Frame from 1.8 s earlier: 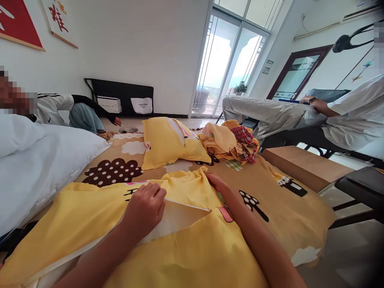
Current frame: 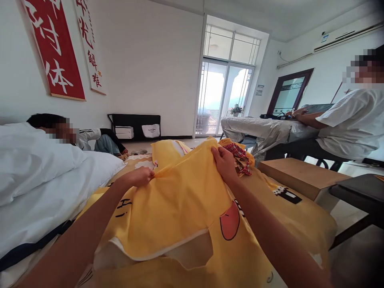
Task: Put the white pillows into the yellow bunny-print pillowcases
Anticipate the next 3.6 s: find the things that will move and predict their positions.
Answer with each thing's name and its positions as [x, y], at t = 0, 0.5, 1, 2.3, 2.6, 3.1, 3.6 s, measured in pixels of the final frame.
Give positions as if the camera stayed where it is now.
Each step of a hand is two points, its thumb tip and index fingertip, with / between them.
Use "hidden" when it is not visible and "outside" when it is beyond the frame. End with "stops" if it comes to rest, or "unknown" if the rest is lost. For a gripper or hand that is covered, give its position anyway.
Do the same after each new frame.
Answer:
yellow bunny-print pillowcase: [171, 216] [183, 214] [183, 209] [185, 214] [184, 212] [175, 208] [171, 218]
white pillow: [168, 258] [180, 253] [181, 248] [184, 260] [184, 258] [172, 236] [168, 237]
right hand: [210, 147]/[216, 157] [211, 140]/[213, 151] [215, 161]/[218, 171] [211, 139]/[214, 146] [206, 143]/[209, 148] [204, 162]/[209, 169] [209, 172]/[207, 170]

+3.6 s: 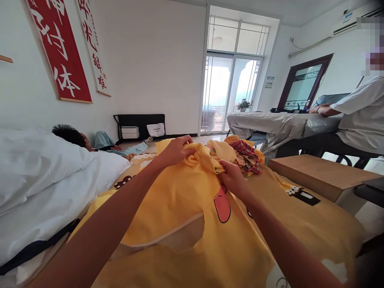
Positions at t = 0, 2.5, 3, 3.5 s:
yellow bunny-print pillowcase: [174, 220] [168, 236] [165, 228] [161, 219]
white pillow: [171, 240] [160, 218] [157, 211] [154, 205]
right hand: [215, 172]/[212, 170] [224, 204]/[229, 213] unknown

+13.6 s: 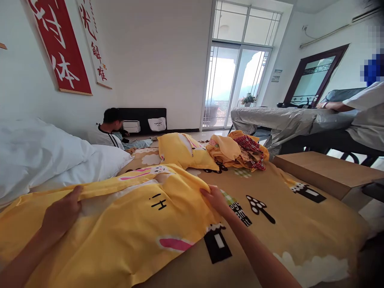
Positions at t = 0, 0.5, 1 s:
yellow bunny-print pillowcase: [120, 224] [153, 237] [145, 239]
white pillow: [111, 204] [150, 219] [154, 217]
left hand: [79, 198]/[84, 190] [100, 217]/[104, 211] [149, 224]/[157, 222]
right hand: [200, 190]/[202, 197] [255, 242]/[259, 234] [196, 201]/[190, 192]

